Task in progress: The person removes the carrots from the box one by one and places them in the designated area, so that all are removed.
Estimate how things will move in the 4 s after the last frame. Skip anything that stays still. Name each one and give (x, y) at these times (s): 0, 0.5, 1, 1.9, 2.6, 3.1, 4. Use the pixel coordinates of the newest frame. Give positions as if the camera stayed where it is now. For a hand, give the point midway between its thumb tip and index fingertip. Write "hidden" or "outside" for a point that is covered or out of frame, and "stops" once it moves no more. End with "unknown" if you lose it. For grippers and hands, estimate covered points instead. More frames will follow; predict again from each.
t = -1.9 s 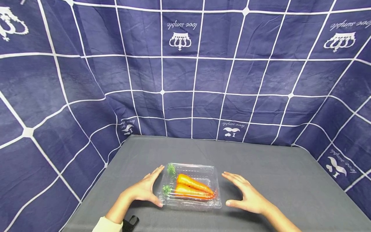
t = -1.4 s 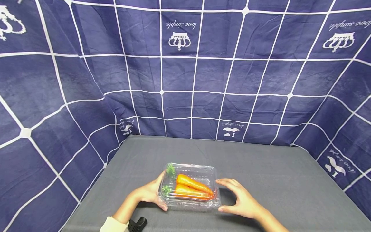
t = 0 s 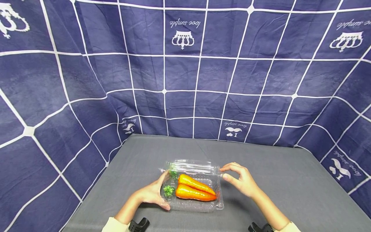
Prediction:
clear plastic clamshell box lid: (192, 168) (194, 153) (194, 146) (193, 150) (193, 155) stops
right hand: (220, 176) (221, 159) (219, 152) (215, 161) (214, 164) (214, 162) (187, 176)

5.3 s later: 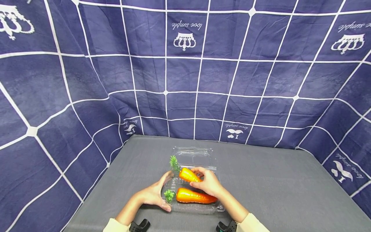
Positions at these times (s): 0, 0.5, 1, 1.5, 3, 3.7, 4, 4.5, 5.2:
orange carrot with green top: (195, 179) (199, 178) (209, 177) (222, 176) (235, 185) (236, 186) (237, 186) (242, 186) (242, 186)
right hand: (188, 180) (194, 173) (206, 170) (221, 169) (235, 180) (237, 182) (239, 178) (218, 173) (192, 181)

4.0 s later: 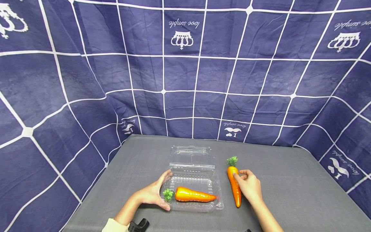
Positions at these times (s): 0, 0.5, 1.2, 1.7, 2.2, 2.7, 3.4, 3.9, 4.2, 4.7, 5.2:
orange carrot with green top: (194, 196) (194, 196) (194, 196) (194, 195) (194, 195) (193, 188) (204, 178) (218, 177) (228, 177) (240, 179) (252, 181)
right hand: (237, 176) (216, 171) (191, 180) (187, 189) (187, 199) (187, 190) (200, 176) (216, 174) (226, 174) (240, 175) (251, 177)

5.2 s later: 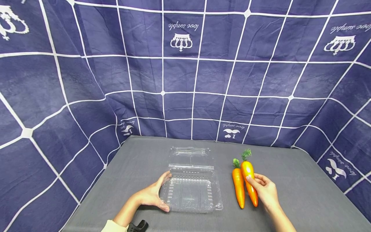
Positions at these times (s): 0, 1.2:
orange carrot with green top: (250, 182) (271, 186)
right hand: (250, 178) (271, 183)

